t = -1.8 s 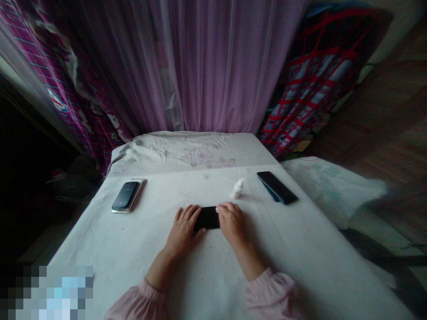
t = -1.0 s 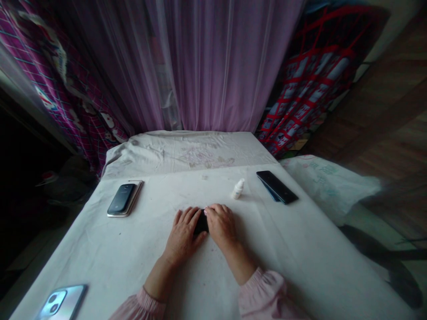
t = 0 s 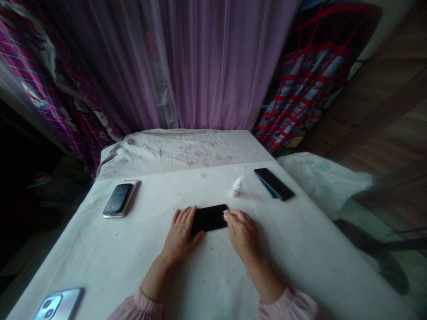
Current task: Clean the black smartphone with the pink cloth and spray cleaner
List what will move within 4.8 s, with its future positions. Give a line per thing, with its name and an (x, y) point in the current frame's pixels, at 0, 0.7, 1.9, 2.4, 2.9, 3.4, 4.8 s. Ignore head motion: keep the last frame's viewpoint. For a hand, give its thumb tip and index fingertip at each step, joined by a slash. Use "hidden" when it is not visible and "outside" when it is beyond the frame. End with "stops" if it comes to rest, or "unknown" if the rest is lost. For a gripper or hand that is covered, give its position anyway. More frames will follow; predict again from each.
black smartphone: (208, 219) (208, 219) (208, 218) (209, 217) (208, 210) (204, 210) (213, 219)
small pink cloth: (226, 214) (224, 218) (224, 206) (232, 223) (224, 203) (206, 208) (243, 215)
left hand: (199, 230)/(197, 206) (199, 230)/(197, 206) (199, 229)/(199, 207) (203, 230)/(199, 209) (197, 223)/(198, 217) (193, 220)/(196, 215) (200, 239)/(203, 232)
right hand: (229, 216)/(223, 213) (226, 220)/(221, 217) (227, 206)/(222, 205) (236, 223)/(229, 218) (227, 202)/(222, 198) (209, 208)/(203, 207) (245, 205)/(242, 201)

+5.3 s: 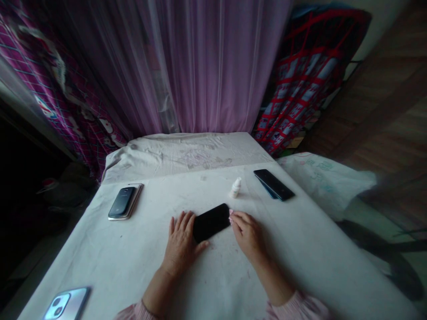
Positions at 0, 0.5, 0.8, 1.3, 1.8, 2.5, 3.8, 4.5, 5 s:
black smartphone: (210, 222) (211, 222) (211, 221) (213, 222) (213, 223) (213, 222) (215, 231) (215, 232) (215, 234)
small pink cloth: (232, 215) (224, 206) (229, 214) (230, 215) (234, 223) (229, 213) (232, 236) (231, 237) (211, 217)
right hand: (234, 219)/(227, 215) (225, 204)/(220, 204) (232, 215)/(226, 214) (232, 214)/(226, 214) (237, 222)/(230, 220) (231, 213)/(225, 210) (234, 235)/(227, 234) (232, 231)/(226, 232) (211, 211)/(207, 212)

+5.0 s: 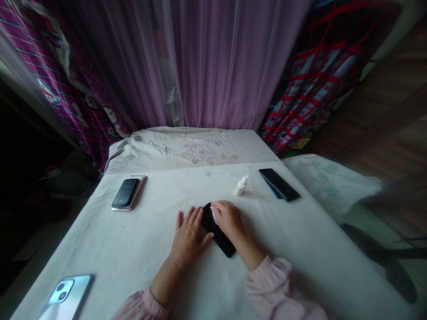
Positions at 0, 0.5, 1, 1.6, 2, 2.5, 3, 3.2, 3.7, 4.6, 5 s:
small pink cloth: (215, 213) (208, 205) (238, 220) (241, 229) (232, 213) (234, 216) (241, 216) (233, 210) (230, 214) (227, 210) (230, 208)
left hand: (213, 233)/(204, 210) (223, 246)/(205, 212) (202, 248)/(203, 220) (217, 237)/(215, 217) (219, 239)/(214, 216) (217, 239)/(216, 216) (207, 239)/(199, 213) (205, 240)/(197, 216) stops
right hand: (215, 207)/(210, 208) (209, 202)/(205, 202) (238, 213)/(233, 213) (242, 218)/(237, 217) (231, 204)/(228, 205) (235, 208)/(230, 209) (242, 210)/(237, 206) (234, 209)/(227, 207) (230, 209)/(226, 210) (230, 210)/(225, 209) (231, 207)/(229, 209)

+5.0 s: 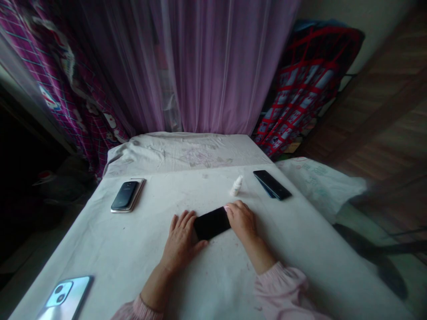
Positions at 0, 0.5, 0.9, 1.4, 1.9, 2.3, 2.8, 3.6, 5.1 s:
small pink cloth: (227, 208) (204, 217) (222, 211) (210, 215) (228, 209) (218, 225) (226, 218) (235, 220) (237, 223)
right hand: (228, 207)/(226, 209) (205, 216)/(204, 219) (223, 209)/(220, 211) (212, 214)/(210, 217) (230, 207)/(227, 209) (220, 226)/(216, 227) (228, 218)/(224, 219) (236, 219)/(233, 219) (239, 224)/(235, 223)

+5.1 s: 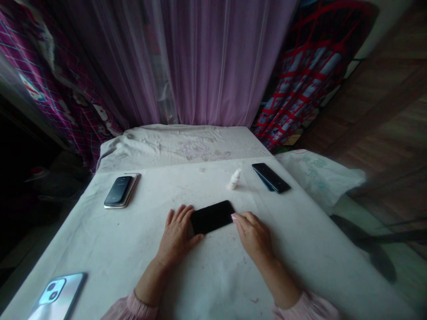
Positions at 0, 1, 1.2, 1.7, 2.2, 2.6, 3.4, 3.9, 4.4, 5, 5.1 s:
small pink cloth: (234, 217) (206, 231) (212, 229) (196, 215) (197, 219) (222, 206) (230, 205) (233, 214) (234, 214) (213, 220) (212, 221)
right hand: (236, 218)/(232, 217) (208, 232)/(204, 232) (214, 230)/(211, 231) (197, 214)/(197, 216) (198, 220)/(197, 222) (222, 206)/(220, 207) (231, 202)/(229, 203) (234, 214)/(230, 214) (235, 214)/(231, 213) (215, 221)/(212, 222) (215, 222)/(211, 221)

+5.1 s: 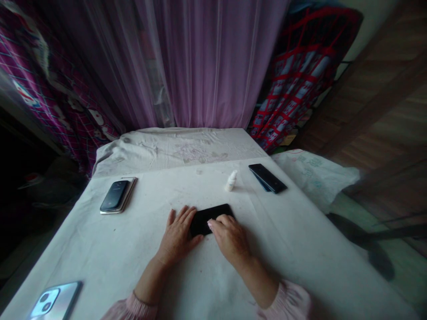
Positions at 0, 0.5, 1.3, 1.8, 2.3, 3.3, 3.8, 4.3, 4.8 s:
small pink cloth: (210, 223) (215, 210) (213, 216) (224, 206) (228, 211) (214, 217) (221, 208) (225, 223) (214, 209)
right hand: (213, 224)/(209, 224) (217, 211)/(214, 212) (215, 217)/(212, 217) (225, 205)/(222, 207) (230, 211)/(226, 212) (216, 217)/(212, 217) (223, 208)/(220, 208) (227, 224)/(222, 223) (215, 209)/(213, 211)

